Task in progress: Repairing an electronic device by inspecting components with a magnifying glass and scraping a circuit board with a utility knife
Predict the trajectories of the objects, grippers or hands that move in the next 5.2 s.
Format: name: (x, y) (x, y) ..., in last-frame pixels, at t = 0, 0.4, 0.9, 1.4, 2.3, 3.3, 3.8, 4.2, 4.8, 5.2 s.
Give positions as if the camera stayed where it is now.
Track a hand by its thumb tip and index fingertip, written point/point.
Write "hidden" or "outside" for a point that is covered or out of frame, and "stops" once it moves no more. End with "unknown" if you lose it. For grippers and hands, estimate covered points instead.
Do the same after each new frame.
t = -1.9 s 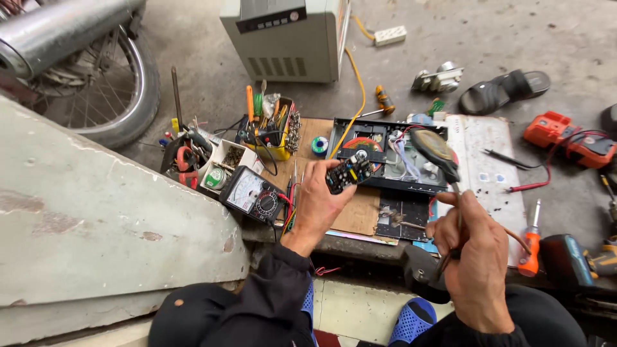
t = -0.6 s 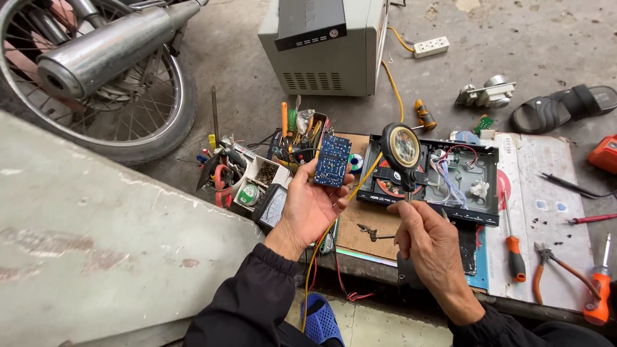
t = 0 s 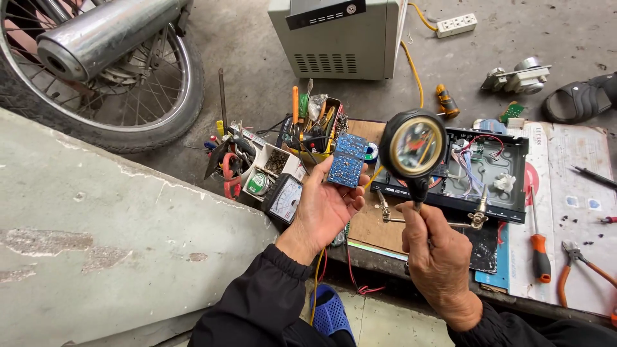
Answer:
small blue circuit board: (347, 160) (348, 159) (348, 162) (348, 163) (359, 155) (357, 157) (358, 161) (358, 162) (359, 169) (379, 183)
magnifying glass on a clip stand: (416, 178) (416, 184) (417, 187) (416, 188) (367, 201) (426, 176) (437, 171) (436, 171) (442, 168) (427, 173)
left hand: (328, 159)/(362, 166) (327, 160)/(363, 163) (327, 163)/(363, 163) (328, 164)/(366, 166) (334, 173)/(351, 167) (365, 179)/(349, 154) (366, 182)/(346, 150) (364, 183)/(348, 151) (365, 191)/(351, 157) (389, 207)/(369, 168)
right hand: (409, 216)/(402, 209) (408, 217)/(406, 213) (409, 221)/(406, 216) (407, 221)/(406, 218) (379, 233)/(381, 226) (417, 214)/(411, 208) (422, 206)/(414, 204) (421, 204)/(413, 203) (430, 198)/(412, 201) (429, 188)/(414, 193)

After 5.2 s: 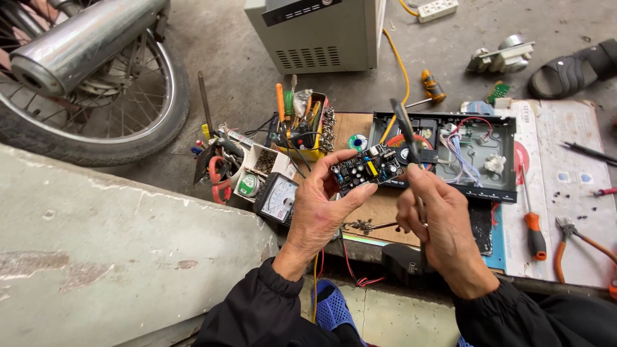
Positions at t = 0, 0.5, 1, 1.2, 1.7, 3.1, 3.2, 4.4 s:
small blue circuit board: (366, 170) (381, 176) (379, 177) (371, 168) (366, 162) (353, 158) (356, 154) (358, 156)
magnifying glass on a clip stand: (414, 156) (423, 154) (425, 153) (427, 151) (422, 153) (393, 175) (381, 189) (371, 197)
left hand: (377, 193)/(356, 155) (393, 193)/(369, 148) (372, 191)/(376, 169) (365, 178)/(363, 169) (357, 173)/(359, 170) (345, 173)/(353, 167) (342, 173)/(349, 163) (343, 178)/(350, 166)
right hand: (417, 171)/(402, 177) (417, 171)/(406, 184) (424, 167)/(406, 179) (432, 172)/(406, 177) (430, 175)/(403, 178) (400, 210)/(392, 194) (394, 220)/(391, 209) (388, 223)/(390, 209)

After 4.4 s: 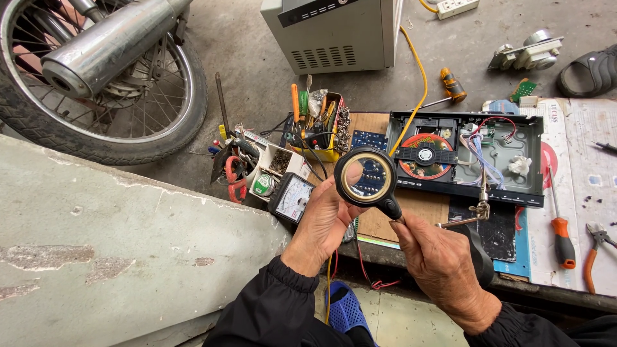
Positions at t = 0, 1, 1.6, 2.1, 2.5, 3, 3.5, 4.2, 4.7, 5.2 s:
small blue circuit board: (367, 159) (370, 159) (372, 159) (374, 160) (347, 146) (336, 147) (390, 193) (404, 252) (405, 253) (409, 254)
magnifying glass on a clip stand: (381, 200) (382, 200) (385, 198) (389, 198) (482, 148) (400, 208) (419, 206) (402, 182) stops
left hand: (352, 181)/(360, 169) (357, 182)/(364, 167) (356, 183)/(365, 168) (357, 186)/(366, 168) (339, 156)/(342, 156) (329, 155)/(332, 156) (373, 208)/(386, 194) (398, 267)/(395, 240) stops
right hand: (398, 226)/(400, 212) (399, 226)/(401, 211) (402, 225)/(404, 209) (404, 224)/(406, 209) (469, 178)/(459, 180) (420, 215)/(417, 211) (444, 214)/(442, 194) (407, 266)/(424, 224) (406, 264)/(422, 226) (409, 265)/(426, 228)

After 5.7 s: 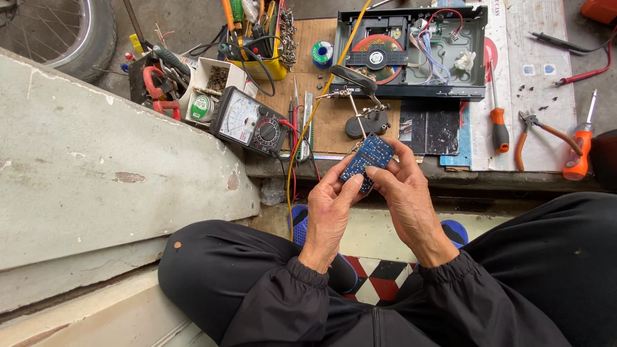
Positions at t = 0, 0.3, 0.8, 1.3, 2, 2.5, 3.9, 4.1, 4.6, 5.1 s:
small blue circuit board: (367, 163) (369, 163) (368, 162) (371, 167) (370, 160) (156, 61) (208, 122) (207, 122) (207, 117) (206, 112)
left hand: (360, 177)/(353, 154) (362, 179)/(356, 153) (360, 177)/(353, 155) (365, 179)/(362, 161) (368, 169)/(364, 152) (156, 68)/(155, 65) (206, 130)/(203, 125) (205, 130)/(204, 125) (205, 125)/(203, 121) (203, 118)/(203, 116)
right hand: (368, 171)/(381, 137) (371, 172)/(385, 136) (373, 171)/(384, 134) (390, 172)/(381, 144) (471, 89)/(446, 104) outside (276, 5)/(272, 3) (280, 14)/(282, 24) (251, 25)/(245, 27) (265, 57)/(252, 53)

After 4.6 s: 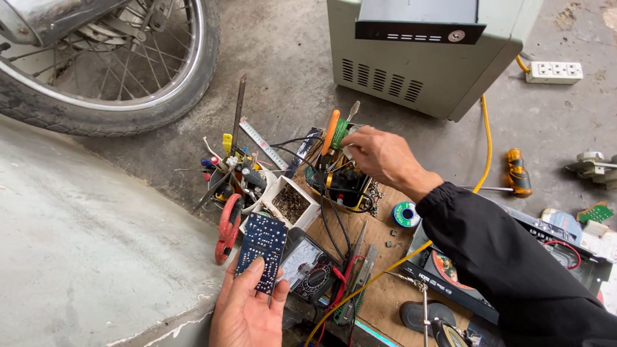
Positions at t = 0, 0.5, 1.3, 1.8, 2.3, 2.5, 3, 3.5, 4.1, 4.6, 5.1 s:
small blue circuit board: (261, 253) (264, 251) (261, 247) (260, 249) (266, 251) (267, 251) (273, 252) (278, 252) (323, 332) outside outside
small black boxy device: (345, 180) (342, 182) (418, 165) (410, 186) (416, 190) stops
small clear plastic bag of parts: (353, 143) (353, 143) (353, 143) (353, 143) (351, 140) (351, 142) (353, 151) (365, 135) (434, 173) outside outside
left hand: (256, 271)/(255, 249) (258, 269)/(257, 246) (255, 267)/(255, 247) (255, 268)/(256, 247) (259, 269)/(261, 248) (261, 270)/(261, 246) (266, 272)/(267, 246) (271, 271)/(273, 245) (308, 270)/(315, 300) outside/(443, 346) outside/(439, 343)
right hand: (354, 149)/(346, 145) (352, 185)/(338, 166) (414, 164)/(422, 152) (396, 166)/(418, 174) (363, 143)/(356, 130) (367, 144)/(363, 140) (359, 165)/(373, 156) (376, 129)/(369, 135) (468, 136)/(449, 139) (532, 323)/(490, 305) outside/(498, 334)

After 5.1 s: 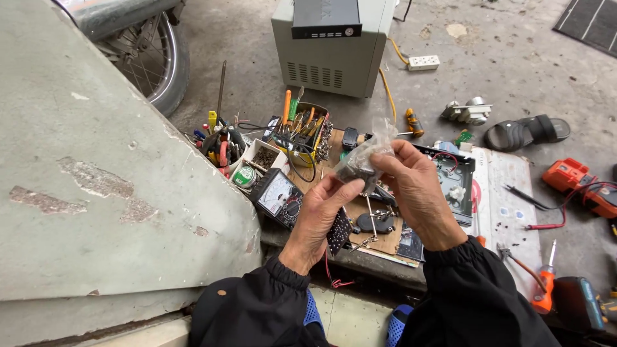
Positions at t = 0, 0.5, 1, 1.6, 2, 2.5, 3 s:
small blue circuit board: (337, 229) (330, 218) (330, 229) (338, 233) (312, 228) (336, 251) (339, 235)
small clear plastic bag of parts: (363, 162) (355, 165) (362, 169) (352, 185) (323, 191) (371, 203) (367, 196)
left hand: (359, 184)/(355, 174) (331, 168)/(345, 182) (339, 182)/(347, 177) (351, 184)/(350, 182) (317, 196)/(328, 199) (368, 211)/(374, 202) (355, 188)/(356, 187)
right hand: (370, 156)/(376, 149) (364, 149)/(362, 166) (364, 165)/(372, 164) (365, 179)/(358, 170) (345, 217)/(335, 180) (375, 210)/(360, 203) (381, 171)/(365, 192)

